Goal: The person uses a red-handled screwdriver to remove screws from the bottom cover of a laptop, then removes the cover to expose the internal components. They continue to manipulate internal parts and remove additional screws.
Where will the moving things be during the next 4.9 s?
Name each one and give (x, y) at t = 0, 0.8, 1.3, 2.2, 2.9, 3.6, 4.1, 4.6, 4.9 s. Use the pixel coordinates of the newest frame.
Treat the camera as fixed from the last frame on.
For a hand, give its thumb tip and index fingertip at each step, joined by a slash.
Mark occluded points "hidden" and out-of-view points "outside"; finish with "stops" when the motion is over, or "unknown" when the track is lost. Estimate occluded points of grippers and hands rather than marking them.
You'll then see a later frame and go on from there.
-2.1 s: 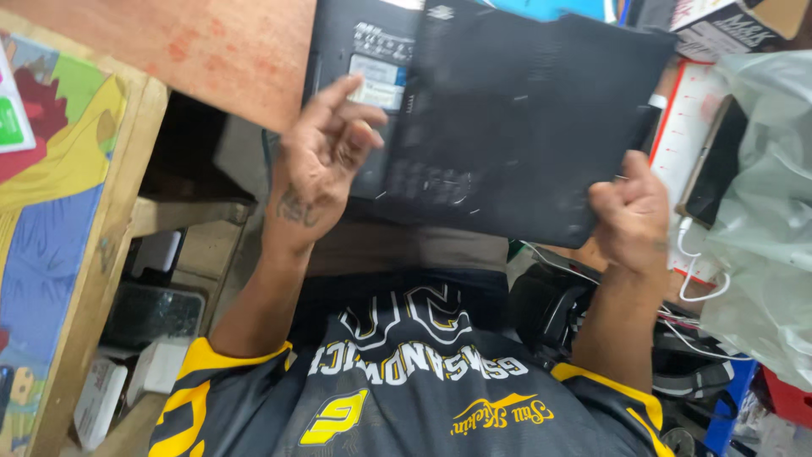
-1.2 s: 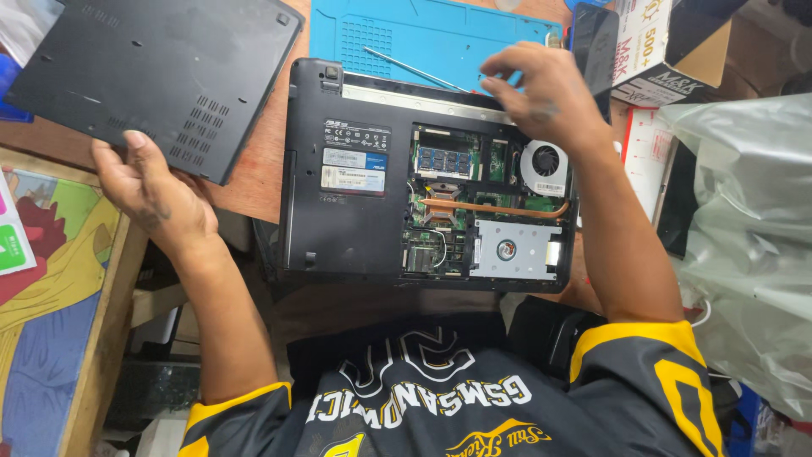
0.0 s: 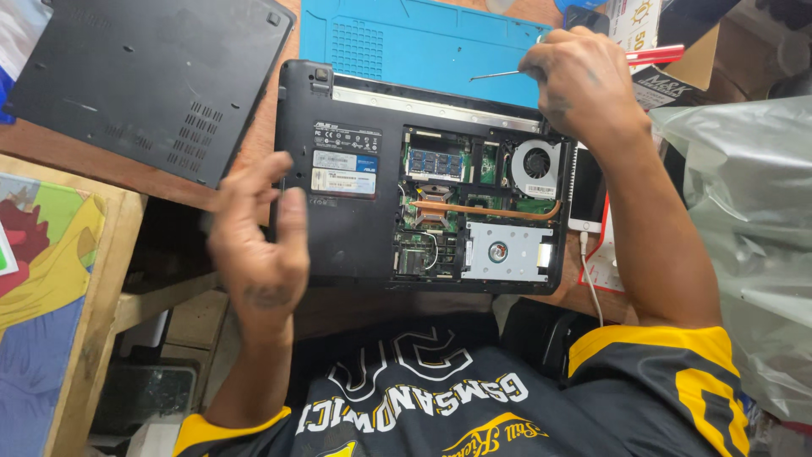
red-handled screwdriver: (577, 65) (582, 141) (547, 167) (478, 264) (444, 332) (439, 301) (439, 291) (432, 302) (434, 295)
left hand: (295, 192)/(282, 159) (433, 178)/(435, 167) (430, 228)/(428, 225) (408, 299)/(406, 292) (400, 305)/(396, 291) (409, 319)/(416, 311) (401, 311)/(414, 311) (412, 315)/(406, 308) (421, 318)/(410, 306)
right hand: (534, 70)/(529, 74) (530, 165)/(502, 155) (496, 221)/(479, 209) (479, 302)/(493, 286) (445, 350)/(449, 351) (419, 355)/(409, 323) (405, 328)/(419, 316) (419, 331)/(414, 331) (416, 330)/(406, 328)

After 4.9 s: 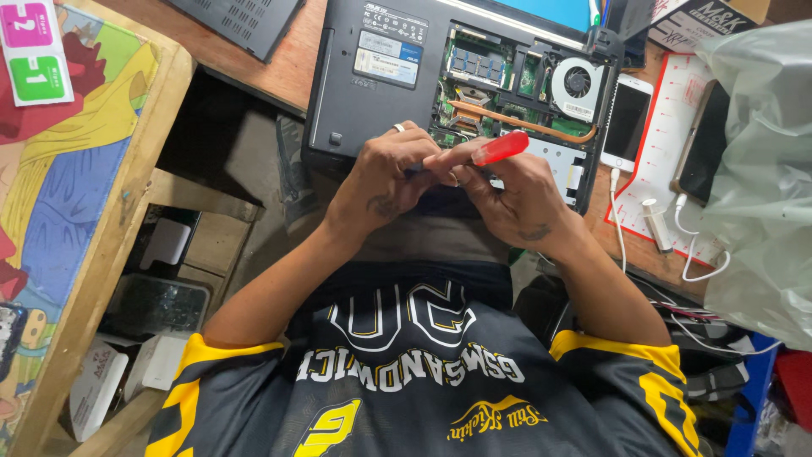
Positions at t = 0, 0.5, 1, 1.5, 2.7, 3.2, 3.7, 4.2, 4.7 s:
red-handled screwdriver: (472, 159) (489, 156) (469, 164) (516, 151) outside outside outside outside outside
left hand: (458, 177)/(449, 162) (449, 175)/(450, 165) (444, 179)/(436, 166) (431, 186)/(438, 161) outside outside outside outside outside
right hand: (456, 169)/(448, 160) (449, 170)/(466, 155) (454, 172)/(451, 161) (483, 158)/(482, 138) outside outside outside outside outside

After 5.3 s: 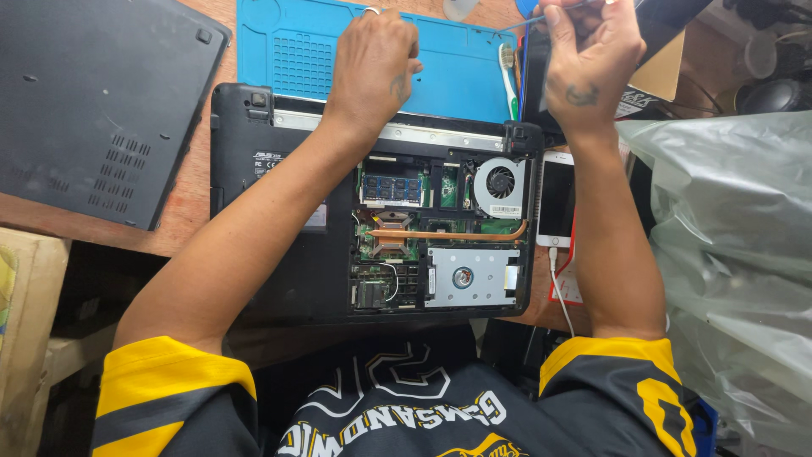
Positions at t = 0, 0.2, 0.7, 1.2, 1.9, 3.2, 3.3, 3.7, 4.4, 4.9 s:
red-handled screwdriver: (577, 6) (608, 17) (615, 94) (539, 235) (439, 343) (416, 375) (409, 376) (395, 395) (381, 392) (385, 385)
left hand: (420, 63)/(408, 58) (454, 69)/(443, 47) (451, 107)/(451, 107) (399, 239)/(398, 233) (336, 352)/(369, 330) (412, 456)/(417, 428) (389, 446)/(416, 412) outside/(387, 449) outside/(378, 423) outside/(393, 432)
right hand: (549, 1)/outside (554, 18)/(572, 15) (553, 96)/(591, 88) (476, 239)/(514, 236) (403, 348)/(411, 344) (401, 338)/(397, 323) (410, 343)/(394, 324) (395, 354)/(388, 343) (392, 359)/(382, 346) (383, 362)/(387, 346)

